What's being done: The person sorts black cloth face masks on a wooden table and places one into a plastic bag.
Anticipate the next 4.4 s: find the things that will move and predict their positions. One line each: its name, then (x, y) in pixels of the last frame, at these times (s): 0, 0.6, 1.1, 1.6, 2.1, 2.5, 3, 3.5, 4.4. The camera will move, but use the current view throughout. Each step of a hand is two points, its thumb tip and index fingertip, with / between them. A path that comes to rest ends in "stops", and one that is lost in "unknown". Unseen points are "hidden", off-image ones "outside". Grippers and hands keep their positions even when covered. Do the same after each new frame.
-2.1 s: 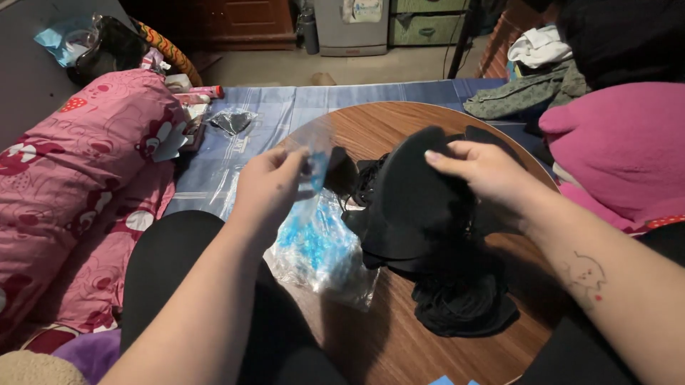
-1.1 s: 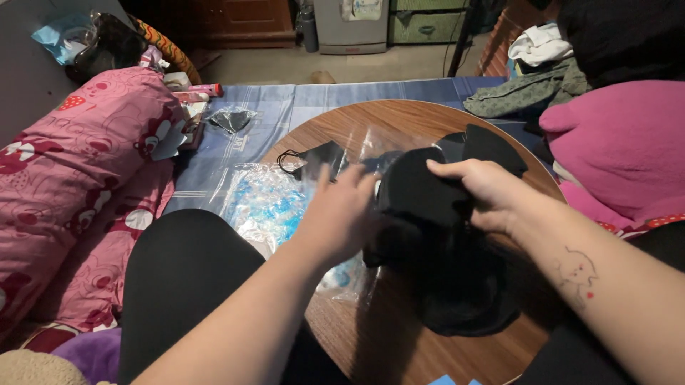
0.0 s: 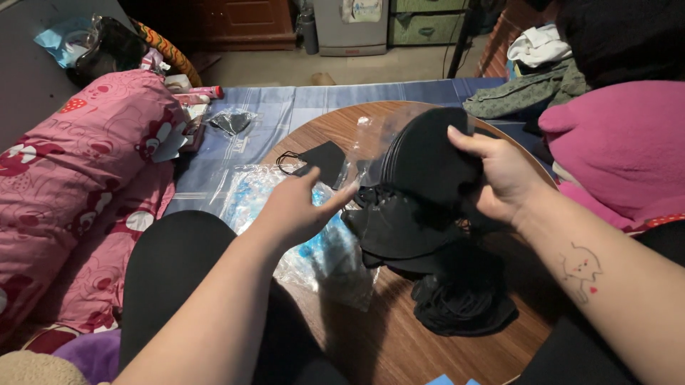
stack of black face masks: (431, 163) (412, 190) (406, 198) (404, 205) (396, 216) (394, 218) (411, 221) (411, 205) (425, 215)
clear plastic bag: (377, 144) (358, 136) (371, 130) (323, 106) (386, 157) (384, 168) (402, 168) (397, 161) (395, 173)
left hand: (351, 184)/(314, 174) (304, 143)/(334, 144) (324, 139)/(339, 140) (309, 130)/(319, 124) (374, 180)/(384, 170) (374, 177)/(390, 170) (385, 177)/(397, 151) (385, 180)/(398, 160) (408, 200)/(421, 177)
right hand: (443, 128)/(439, 133) (423, 144)/(415, 148) (416, 160)/(411, 164) (409, 182)/(412, 179) (406, 210)/(397, 199) (406, 212)/(401, 203) (405, 190)/(406, 196) (420, 156)/(411, 169) (417, 176)/(411, 181)

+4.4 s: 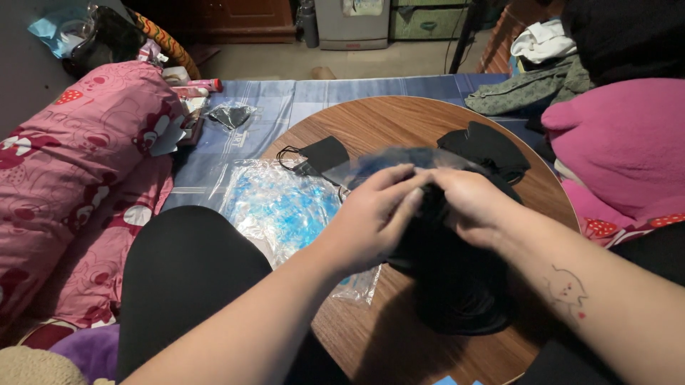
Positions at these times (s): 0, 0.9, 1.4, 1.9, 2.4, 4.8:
stack of black face masks: (430, 214) (408, 193) (399, 204) (407, 198) (395, 173) hidden
clear plastic bag: (401, 171) (421, 193) (423, 202) (420, 193) (397, 164) hidden
left hand: (416, 199)/(429, 175) (360, 151)/(347, 141) (385, 167)/(376, 178) (382, 162)/(372, 177) (362, 156)/(367, 161) (356, 162)/(370, 179)
right hand: (423, 174)/(417, 179) (424, 172)/(429, 176) (402, 196)/(406, 190) (437, 141)/(438, 168) (418, 213)/(404, 188) outside

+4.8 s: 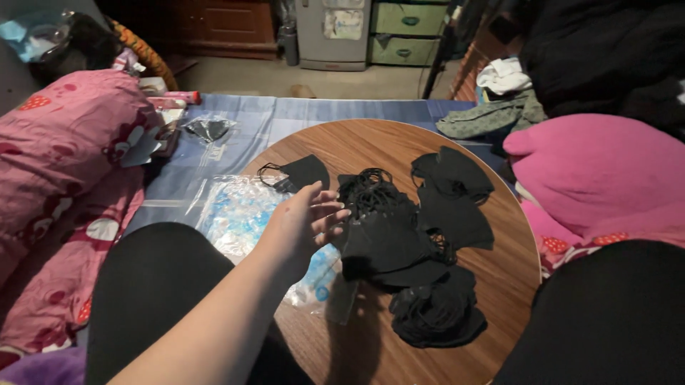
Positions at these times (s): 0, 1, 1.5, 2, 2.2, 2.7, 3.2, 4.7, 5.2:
small pile of black face masks: (455, 219) (455, 219) (455, 219) (455, 219) (455, 219) (455, 219) (428, 214) (389, 252) (390, 260)
black cloth face mask: hidden hidden hidden hidden hidden hidden hidden (389, 241) (392, 217)
left hand: (322, 181)/(336, 197) (333, 193)/(343, 207) (335, 193)/(344, 208) (335, 199)/(338, 207) (331, 206)/(339, 209) (333, 214)/(340, 222) (338, 220)/(340, 226) (337, 224)/(337, 230) (341, 225)/(338, 234)
right hand: (654, 346)/(626, 338) (614, 341)/(598, 337) unknown

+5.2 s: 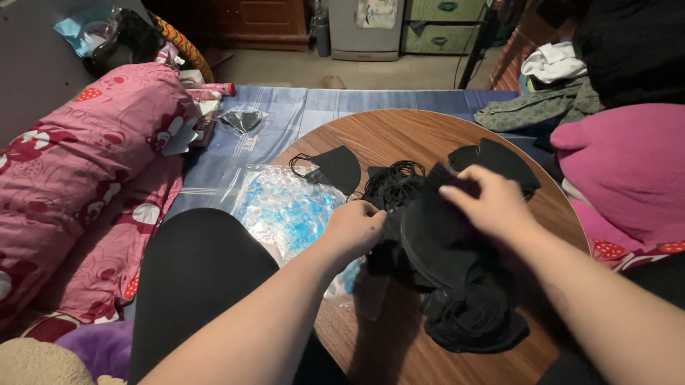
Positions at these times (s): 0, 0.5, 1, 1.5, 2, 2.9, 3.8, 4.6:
black cloth face mask: (439, 212) (419, 222) (414, 229) (381, 206) (363, 198) (365, 198) (366, 201) (390, 223)
black cloth face mask: hidden hidden hidden hidden (433, 243) (434, 244) (436, 215) (415, 221)
left hand: (386, 217)/(382, 225) (379, 156)/(412, 188) (413, 184)/(405, 205) (352, 175)/(361, 188) (336, 174)/(343, 183) (338, 175)/(343, 185) (339, 175)/(345, 185) (391, 162)/(419, 189)
right hand: (445, 193)/(457, 185) (411, 196)/(412, 198) (409, 204)/(411, 205) (433, 188)/(434, 190) (429, 249)/(425, 211) (436, 233)/(443, 223) (456, 185)/(454, 179) (417, 193)/(424, 184)

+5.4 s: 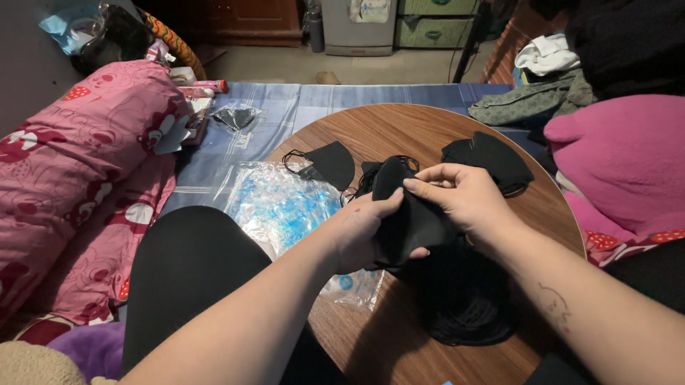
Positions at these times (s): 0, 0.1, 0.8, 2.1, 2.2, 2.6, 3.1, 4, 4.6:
black cloth face mask: (390, 214) (390, 214) (387, 213) (351, 178) (351, 178) (355, 181) (353, 180) (386, 215) (391, 215)
black cloth face mask: (409, 214) (409, 214) (408, 213) (356, 178) (356, 178) (358, 181) (358, 180) hidden hidden
black cloth face mask: hidden hidden hidden (427, 231) (427, 231) (427, 229) (431, 232) (411, 215) (408, 217)
left hand: (403, 191)/(410, 197) (401, 190)/(410, 197) (403, 183)/(407, 195) (331, 153)/(350, 171) (334, 152)/(351, 171) (332, 157)/(350, 175) (330, 157)/(347, 173) (375, 155)/(412, 180) (407, 194)/(409, 205)
right hand: (410, 186)/(418, 181) (409, 186)/(417, 181) (415, 184)/(421, 179) (426, 243)/(425, 198) (425, 243)/(426, 196) (425, 242)/(428, 197) (434, 218)/(437, 197) (411, 191)/(417, 175) (411, 193)/(418, 177)

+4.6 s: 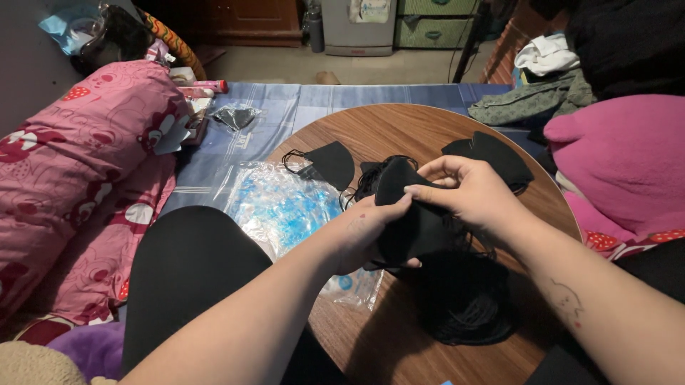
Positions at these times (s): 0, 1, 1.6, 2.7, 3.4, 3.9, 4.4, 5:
black cloth face mask: (392, 214) (382, 192) (354, 176) (355, 179) (355, 177) (368, 185) (381, 206) (385, 210)
black cloth face mask: (409, 216) (394, 194) (359, 176) (360, 179) (359, 177) (371, 185) hidden hidden
black cloth face mask: hidden hidden (428, 238) (424, 235) (429, 232) (419, 209) (414, 203) (409, 205)
left hand: (408, 194)/(410, 205) (380, 170)/(387, 186) (331, 157)/(348, 171) (337, 161)/(351, 174) (339, 160)/(350, 172) (358, 166)/(365, 183) (404, 184)/(404, 200) (372, 155)/(401, 190)
right hand: (412, 193)/(419, 176) (420, 189)/(428, 189) (421, 250)/(423, 207) (427, 251)/(431, 211) (429, 220)/(435, 206) (422, 183)/(428, 191) (418, 188)/(418, 172) (410, 186)/(412, 158)

